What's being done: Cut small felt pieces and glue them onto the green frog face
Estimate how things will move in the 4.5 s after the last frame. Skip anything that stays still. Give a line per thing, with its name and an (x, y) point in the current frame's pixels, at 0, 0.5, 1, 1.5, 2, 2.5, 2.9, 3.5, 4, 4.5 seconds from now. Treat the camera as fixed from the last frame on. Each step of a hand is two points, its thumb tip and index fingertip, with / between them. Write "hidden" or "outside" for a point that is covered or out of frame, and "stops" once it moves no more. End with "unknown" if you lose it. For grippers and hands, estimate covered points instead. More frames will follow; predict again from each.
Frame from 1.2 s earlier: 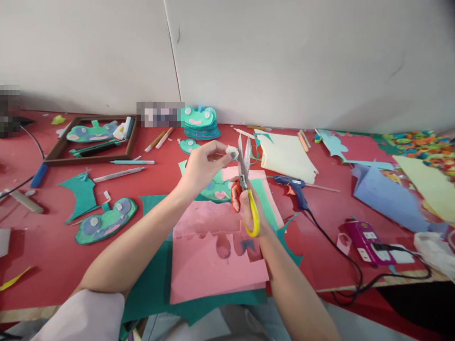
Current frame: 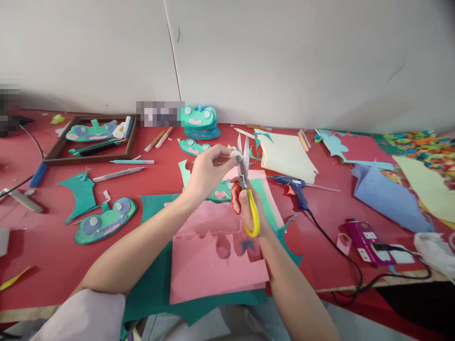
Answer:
left hand: (239, 158)/(234, 159) (238, 158)/(233, 159) (235, 153)/(227, 152) (232, 150)/(230, 150) (236, 154)/(234, 157) stops

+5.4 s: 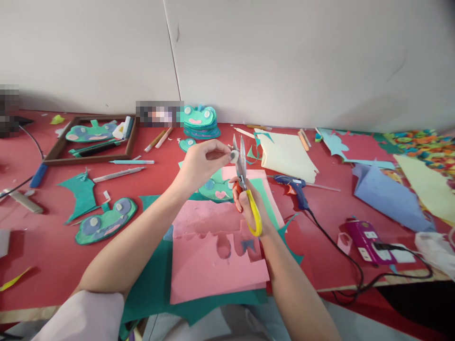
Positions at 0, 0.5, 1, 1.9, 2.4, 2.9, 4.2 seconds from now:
scissors with yellow and red handles: (244, 188) (243, 188) (243, 187) (246, 186) (247, 185) hidden (258, 176)
small white and teal felt eye piece: (235, 155) (234, 158) (233, 158) (231, 152) (232, 152) (234, 153) (217, 187)
left hand: (234, 156)/(232, 157) (235, 160)/(231, 160) (233, 160)/(230, 159) (230, 153)/(226, 154) (232, 154)/(227, 153) (233, 156)/(231, 158) (217, 188)/(218, 188)

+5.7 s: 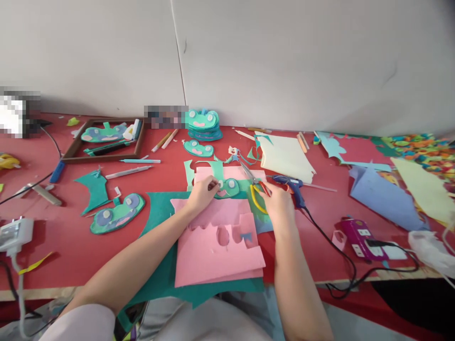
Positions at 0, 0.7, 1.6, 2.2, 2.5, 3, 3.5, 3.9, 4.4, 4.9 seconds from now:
right hand: (263, 191)/(263, 182) (287, 173)/(284, 163) (306, 173)/(305, 167) (291, 188)/(292, 177) (284, 182)/(281, 175) (281, 185)/(280, 176) (280, 184)/(280, 177) (280, 185)/(281, 179) (301, 192)/(303, 186) (298, 199)/(303, 188)

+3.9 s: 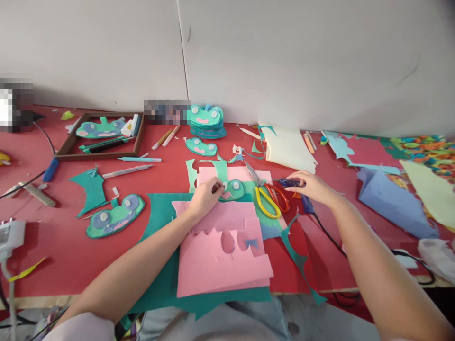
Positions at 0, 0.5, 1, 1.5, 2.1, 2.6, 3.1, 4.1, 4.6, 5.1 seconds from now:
small white and teal felt eye piece: (225, 185) (224, 186) (225, 186) (224, 185) (220, 181) (212, 178) (208, 182) stops
left hand: (222, 188)/(223, 189) (222, 188)/(224, 189) (222, 188)/(223, 189) (222, 187)/(223, 188) (217, 182)/(218, 184) (210, 177)/(209, 178) (203, 178)/(204, 178) stops
right hand: (286, 187)/(287, 181) (309, 195)/(310, 189) (305, 202)/(310, 190) (306, 181)/(307, 176) (235, 181)/(234, 184) (231, 183)/(227, 185) (227, 184)/(226, 184) (227, 180)/(226, 183) (231, 190)/(234, 191) (231, 195)/(233, 196)

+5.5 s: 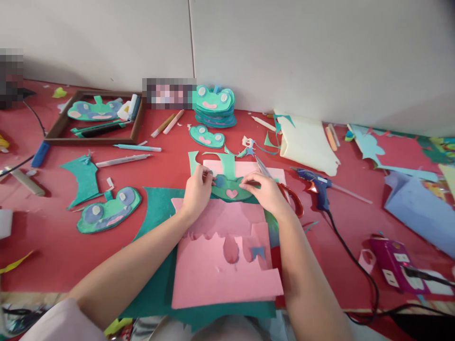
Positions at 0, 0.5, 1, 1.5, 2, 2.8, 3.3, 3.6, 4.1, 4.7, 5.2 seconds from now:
right hand: (242, 184)/(244, 186) (284, 192)/(266, 205) (272, 165)/(273, 178) (256, 166)/(253, 170) (245, 170)/(240, 171) (251, 166)/(251, 167) (275, 163)/(271, 171) (263, 176)/(268, 172) (271, 175)/(269, 173) (266, 170)/(264, 178) (248, 181)/(251, 182)

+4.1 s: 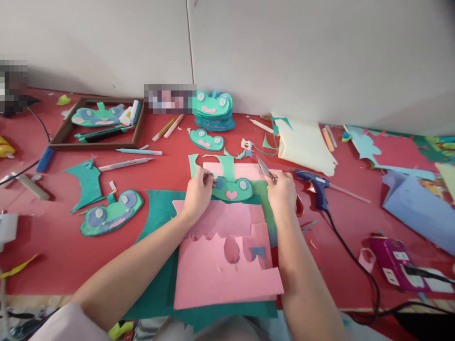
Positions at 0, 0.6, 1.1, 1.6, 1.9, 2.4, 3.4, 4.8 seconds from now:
left hand: (211, 177)/(211, 179) (211, 177)/(211, 179) (210, 176)/(210, 177) (209, 175)/(212, 177) (213, 180)/(215, 182) (216, 182)/(213, 181) (215, 204)/(222, 188) (214, 202)/(219, 189)
right hand: (270, 176)/(268, 174) (265, 172)/(263, 179) (247, 183)/(250, 184) (243, 180)/(247, 182) (243, 181)/(246, 182) (245, 182)/(246, 182) stops

